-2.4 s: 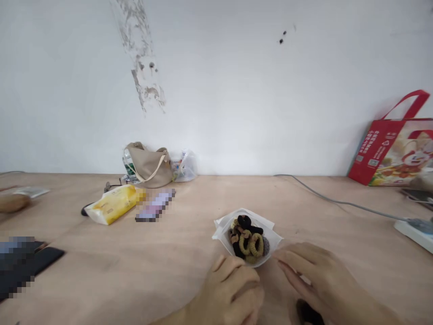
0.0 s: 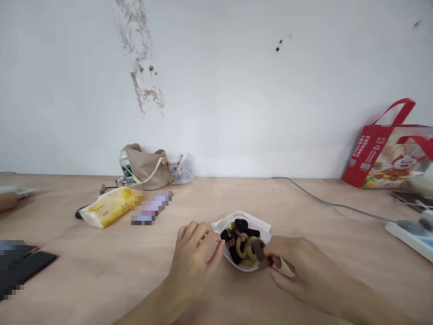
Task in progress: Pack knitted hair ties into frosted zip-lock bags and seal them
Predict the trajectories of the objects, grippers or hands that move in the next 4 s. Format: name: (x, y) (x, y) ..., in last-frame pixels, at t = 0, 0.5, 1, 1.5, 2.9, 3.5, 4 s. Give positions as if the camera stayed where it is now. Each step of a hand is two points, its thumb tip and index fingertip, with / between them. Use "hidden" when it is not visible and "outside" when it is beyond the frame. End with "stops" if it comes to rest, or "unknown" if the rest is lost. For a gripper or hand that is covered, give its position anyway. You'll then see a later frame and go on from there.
frosted zip-lock bag: (242, 240) (238, 243) (242, 231) (236, 237) (237, 266) (241, 289) (242, 289)
brown knitted hair tie: (261, 254) (236, 232) (235, 219) (224, 225) hidden hidden hidden
left hand: (218, 237)/(220, 246) (211, 246)/(222, 245) (212, 231)/(220, 235) (205, 227)/(212, 235) (209, 261)/(208, 242) (248, 308)/(245, 263) (248, 306)/(246, 262)
right hand: (276, 267)/(269, 273) (262, 243)/(252, 245) (277, 232)/(268, 236) (274, 230)/(267, 236) (283, 261)/(274, 252) (254, 297)/(242, 266) (255, 295)/(240, 265)

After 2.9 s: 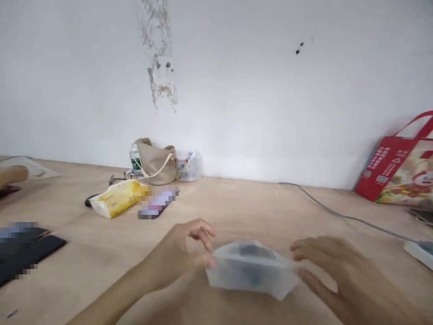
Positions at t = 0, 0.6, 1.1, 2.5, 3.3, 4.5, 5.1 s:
frosted zip-lock bag: (250, 269) (249, 292) (249, 292) (253, 279) (239, 277) (231, 254) (257, 235)
left hand: (219, 260)/(218, 241) (254, 313)/(253, 266) (254, 311)/(253, 265) (256, 275)/(255, 246) (296, 322)/(285, 324) (265, 273)/(261, 281) (217, 238)/(218, 246)
right hand: (296, 269)/(286, 258) (258, 302)/(249, 269) (259, 300)/(246, 267) unknown

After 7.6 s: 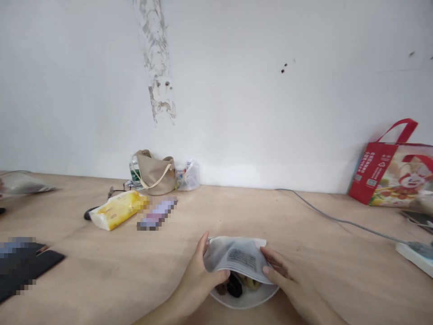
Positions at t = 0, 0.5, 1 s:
left hand: (224, 271)/(206, 234) (225, 277)/(214, 234) (230, 275)/(220, 231)

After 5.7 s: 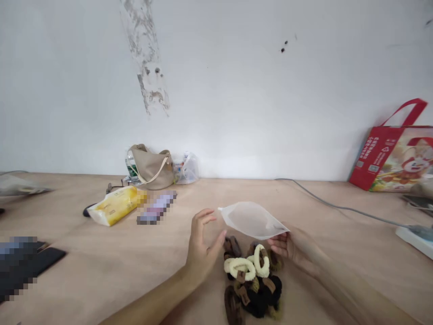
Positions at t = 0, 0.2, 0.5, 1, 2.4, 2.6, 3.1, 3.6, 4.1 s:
cream knitted hair tie: (242, 268) (242, 268) (242, 268) (242, 268) (245, 271) (241, 260) (244, 227) stops
left hand: (220, 229)/(217, 219) (217, 224)/(219, 222) (217, 222)/(220, 223) (227, 220)/(231, 226) (230, 279)/(239, 278) (227, 265)/(237, 263) (236, 267)/(246, 270) (254, 318)/(255, 305) (233, 233)/(243, 227)

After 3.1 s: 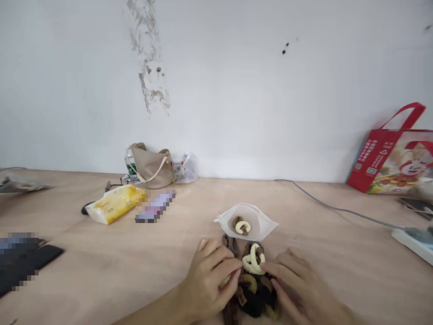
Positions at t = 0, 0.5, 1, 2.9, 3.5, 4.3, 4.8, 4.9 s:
black knitted hair tie: (268, 289) (267, 293) (266, 290) (240, 230) hidden hidden hidden hidden
olive knitted hair tie: (248, 283) (248, 283) (248, 283) (250, 289) (247, 235) (249, 229) stops
olive knitted hair tie: hidden hidden hidden (275, 271) (234, 223) stops
cream knitted hair tie: (258, 256) (258, 256) (258, 256) (258, 256) (268, 287) (275, 281) (280, 278) (275, 260)
left hand: (234, 267)/(243, 269) (250, 317)/(252, 305) (231, 233)/(242, 227) (247, 298)/(252, 296) (237, 249)/(247, 242) (257, 283)/(264, 276) (249, 275)/(261, 277) (249, 274)/(259, 278)
right hand: (282, 281)/(263, 274) (273, 302)/(266, 300) (275, 295)/(259, 286) (284, 284)/(269, 281) (274, 286)/(259, 285) unknown

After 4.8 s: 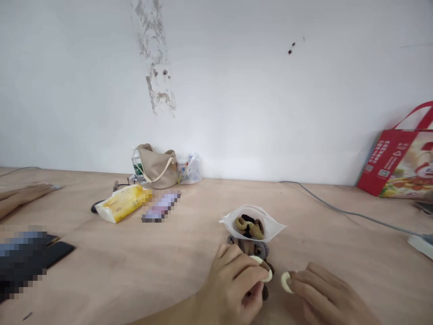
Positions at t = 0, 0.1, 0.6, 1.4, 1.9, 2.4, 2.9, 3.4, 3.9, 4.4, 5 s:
cream knitted hair tie: (288, 282) (284, 263) (271, 243) (256, 218) (256, 218) (256, 218) (256, 218) hidden hidden hidden hidden
cream knitted hair tie: (262, 268) (261, 266) (251, 233) (259, 231) (259, 231) (259, 231) (259, 231) (259, 231) hidden hidden hidden
brown knitted hair tie: hidden hidden (254, 286) (250, 283) (250, 232) hidden hidden hidden hidden hidden hidden
cream knitted hair tie: hidden hidden hidden hidden (236, 265) (250, 214) (244, 222) (244, 222) hidden hidden hidden
black knitted hair tie: hidden hidden hidden hidden (255, 290) (251, 287) (254, 268) (255, 226) stops
black knitted hair tie: hidden hidden hidden hidden hidden (221, 279) (221, 262) (222, 262) (219, 262) (246, 222) (240, 226)
left hand: (256, 278)/(269, 280) (256, 276)/(268, 281) (251, 247)/(260, 248) (232, 287)/(238, 289) (236, 282)/(247, 291) (251, 237)/(263, 231) (227, 299)/(231, 300) (219, 280)/(233, 289) (216, 263)/(226, 265) (240, 228)/(248, 231) (237, 260)/(239, 266)
right hand: (307, 287)/(286, 287) (300, 275)/(281, 274) (290, 270)/(274, 271) (260, 297)/(253, 293) (274, 253)/(262, 235) (249, 305)/(248, 293) (266, 282)/(254, 274) (279, 288)/(263, 290) (269, 291)/(263, 304) (271, 289)/(264, 304) (272, 266)/(268, 264)

